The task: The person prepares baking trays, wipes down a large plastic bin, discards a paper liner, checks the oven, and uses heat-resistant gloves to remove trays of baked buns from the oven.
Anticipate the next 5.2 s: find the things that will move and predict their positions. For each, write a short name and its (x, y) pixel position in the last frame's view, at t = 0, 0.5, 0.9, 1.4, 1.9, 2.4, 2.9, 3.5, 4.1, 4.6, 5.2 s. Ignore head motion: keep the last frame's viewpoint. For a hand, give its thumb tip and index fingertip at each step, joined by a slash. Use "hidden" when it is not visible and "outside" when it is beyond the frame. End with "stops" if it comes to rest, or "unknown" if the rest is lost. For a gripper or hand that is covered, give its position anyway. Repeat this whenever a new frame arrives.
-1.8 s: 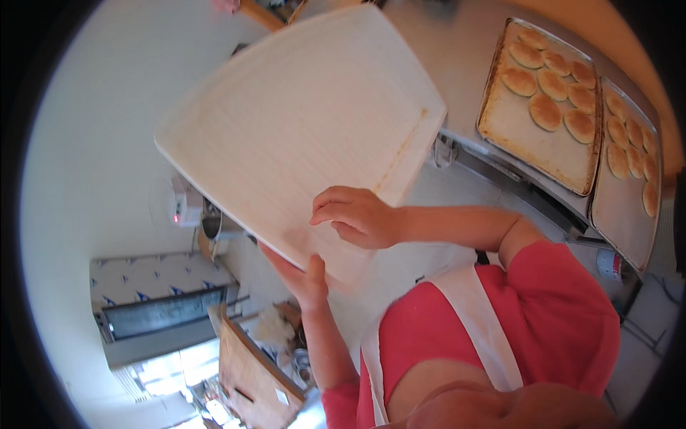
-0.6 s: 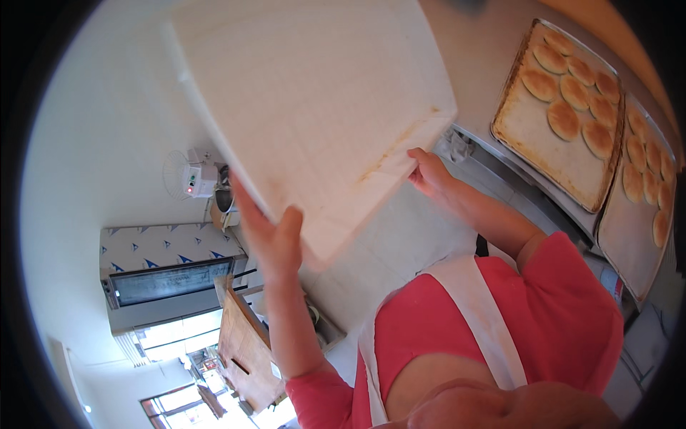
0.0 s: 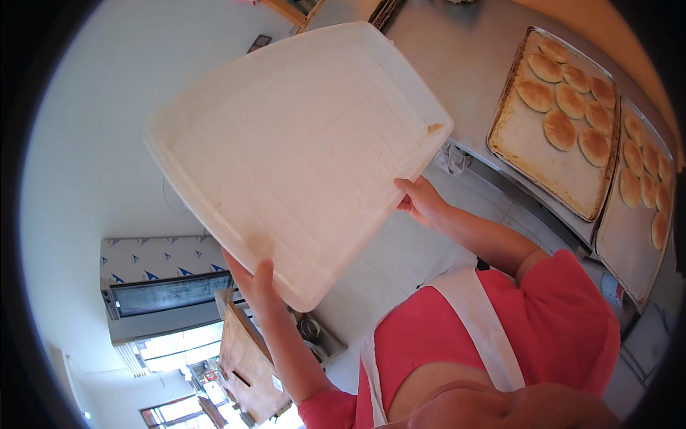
large white plastic bin: (300, 161) (271, 236) (277, 286) (242, 262) (231, 251) (215, 232) (210, 220) (208, 221) (205, 218) (211, 217) (207, 243)
left hand: (269, 262)/(231, 230) (287, 348)/(259, 334) (295, 347)/(279, 342) (258, 303)/(253, 306) (237, 294)/(243, 294) (209, 275)/(220, 275) (197, 259)/(207, 260) (194, 254)/(205, 257) (191, 252)/(201, 253) (195, 253)/(205, 254) (218, 265)/(229, 273)
right hand: (396, 180)/(390, 177) (370, 222)/(364, 221) (333, 237)/(337, 239) (302, 177)/(299, 172) (259, 200)/(248, 200) (227, 201)/(228, 194) (219, 198)/(221, 192) (217, 195)/(219, 190) (214, 191)/(216, 185) (218, 189)/(220, 183) (203, 207)/(200, 208)

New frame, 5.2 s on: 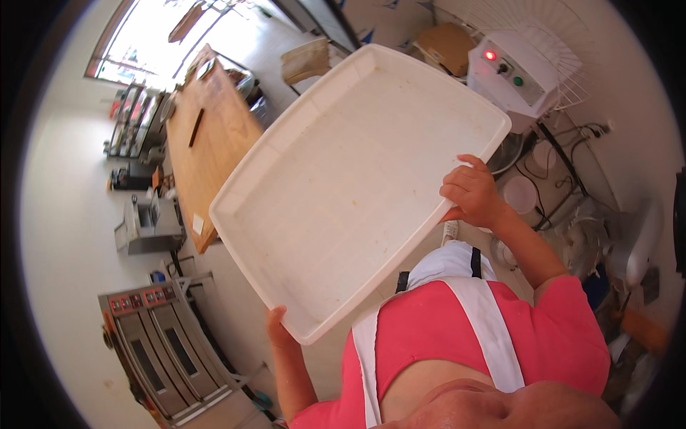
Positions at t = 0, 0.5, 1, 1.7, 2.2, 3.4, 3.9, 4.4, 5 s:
large white plastic bin: (356, 188) (277, 319) (287, 364) (315, 426) outside outside outside outside outside
left hand: (280, 309)/(283, 285) (314, 401)/(301, 381) (343, 428)/(332, 417) outside/(394, 428) (384, 426)/(380, 421) outside outside outside outside
right hand: (441, 219)/(449, 191) (340, 249)/(340, 222) (315, 290)/(313, 292) (287, 395)/(284, 384) (352, 428)/outside outside outside outside outside

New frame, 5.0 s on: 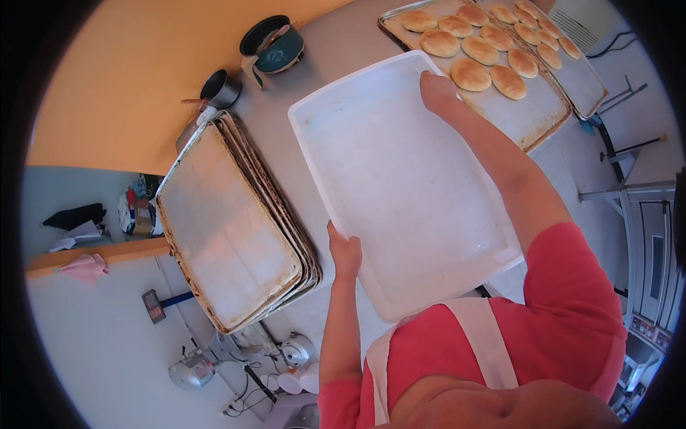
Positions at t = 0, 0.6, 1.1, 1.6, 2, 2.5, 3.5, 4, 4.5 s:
large white plastic bin: (407, 184) (397, 187) (395, 185) (394, 185) (393, 185) (396, 184) (398, 188) (397, 184) (389, 191)
white plastic dough scraper: (439, 84) (329, 107) (312, 113) (317, 117) (342, 131) (330, 116) (453, 149) (414, 124) (373, 118)
left hand: (352, 238)/(339, 218) (355, 241)/(344, 223) (356, 241)/(342, 223) (354, 242)/(342, 225) (354, 240)/(343, 223) (353, 241)/(341, 223) (343, 236)/(334, 219) (332, 236)/(321, 217) (336, 235)/(326, 219)
right hand: (426, 88)/(426, 89) (345, 107)/(342, 110) (324, 113)/(322, 114) (327, 118)/(322, 116) (347, 141)/(341, 136) (337, 120)/(334, 121) (460, 158)/(461, 159) (415, 128)/(414, 127) (376, 126)/(377, 126)

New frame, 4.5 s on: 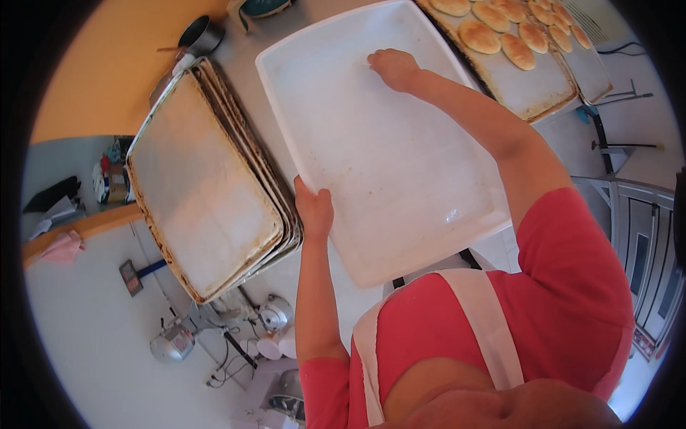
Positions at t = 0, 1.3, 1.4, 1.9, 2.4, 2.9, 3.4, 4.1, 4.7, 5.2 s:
white plastic dough scraper: (371, 66) (389, 149) (407, 99) (330, 111) (369, 56) (453, 159) (446, 182) (398, 196) (374, 208) (409, 172)
left hand: (321, 192)/(311, 174) (317, 175)/(314, 177) (316, 176)/(314, 178) (320, 186)/(311, 180) (321, 190)/(311, 180) (316, 180)/(307, 169) (320, 172)/(310, 160) (319, 162)/(309, 159) (313, 162)/(309, 164) (307, 154)/(305, 156)
right hand: (372, 77)/(373, 77) (400, 159)/(400, 152) (407, 113)/(407, 106) (345, 105)/(335, 108) (387, 49)/(376, 53) (467, 170)/(463, 167) (463, 188)/(459, 180) (407, 202)/(408, 193) (363, 204)/(360, 196) (416, 176)/(415, 163)

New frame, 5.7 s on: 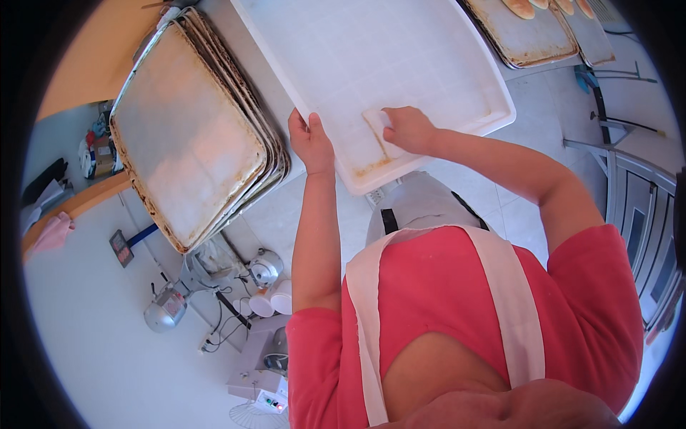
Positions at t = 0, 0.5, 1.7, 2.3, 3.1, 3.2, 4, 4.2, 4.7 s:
large white plastic bin: (375, 70) (380, 71) outside stops
white plastic dough scraper: (382, 131) (355, 146) (351, 144) (524, 173) (607, 182) (613, 178) (619, 58) (618, 55) (608, 46)
left hand: (314, 112)/(306, 104) (314, 112)/(306, 102) (271, 150)/(279, 132) (433, 153)/(442, 143) (570, 147)/(567, 150) (580, 142)/(577, 144) (615, 81)/(612, 81) (615, 62)/(612, 65) (602, 41)/(601, 41)
right hand: (387, 131)/(387, 122) (358, 145)/(358, 140) (354, 140)/(344, 136) (531, 179)/(524, 158) (611, 186)/(607, 180) (616, 182)/(613, 175) (619, 61)/(617, 62) (618, 57)/(616, 56) (615, 55)/(613, 55)

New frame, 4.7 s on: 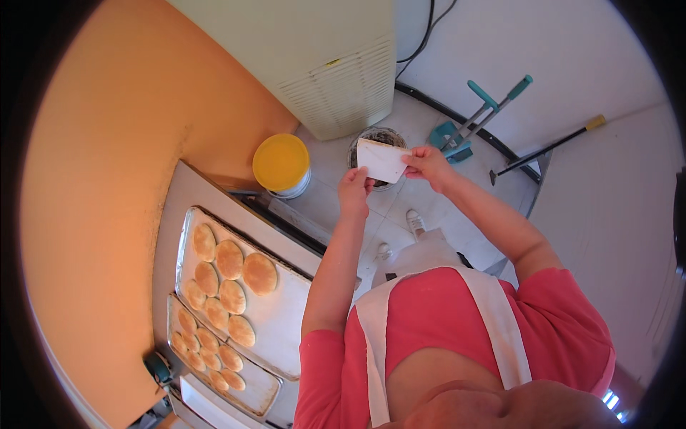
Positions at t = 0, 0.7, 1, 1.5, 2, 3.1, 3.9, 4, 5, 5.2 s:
white plastic dough scraper: (382, 160) (387, 170) (375, 181) (366, 147) (391, 185) (566, 370) (629, 384) (630, 388) (618, 393) (592, 394)
upper steel oven door: (642, 297) (642, 297) (642, 297) (642, 297) (642, 297) (642, 297) (642, 297) (642, 297) (640, 309) (608, 319)
left hand: (367, 170)/(368, 168) (395, 175)/(391, 172) (382, 186)/(377, 189) (371, 159)/(365, 163) (396, 189)/(394, 177) (564, 373)/(567, 367) (625, 390)/(634, 376) (627, 393)/(635, 380) (619, 396)/(628, 385) (591, 397)/(598, 388)
right hand: (402, 160)/(401, 160) (391, 159)/(397, 158) (380, 151)/(384, 149) (386, 147)/(373, 143) (417, 187)/(409, 177) (506, 386)/(506, 384) (595, 354)/(605, 351) (604, 350)/(612, 349) (574, 363)/(586, 359) (537, 383)/(546, 376)

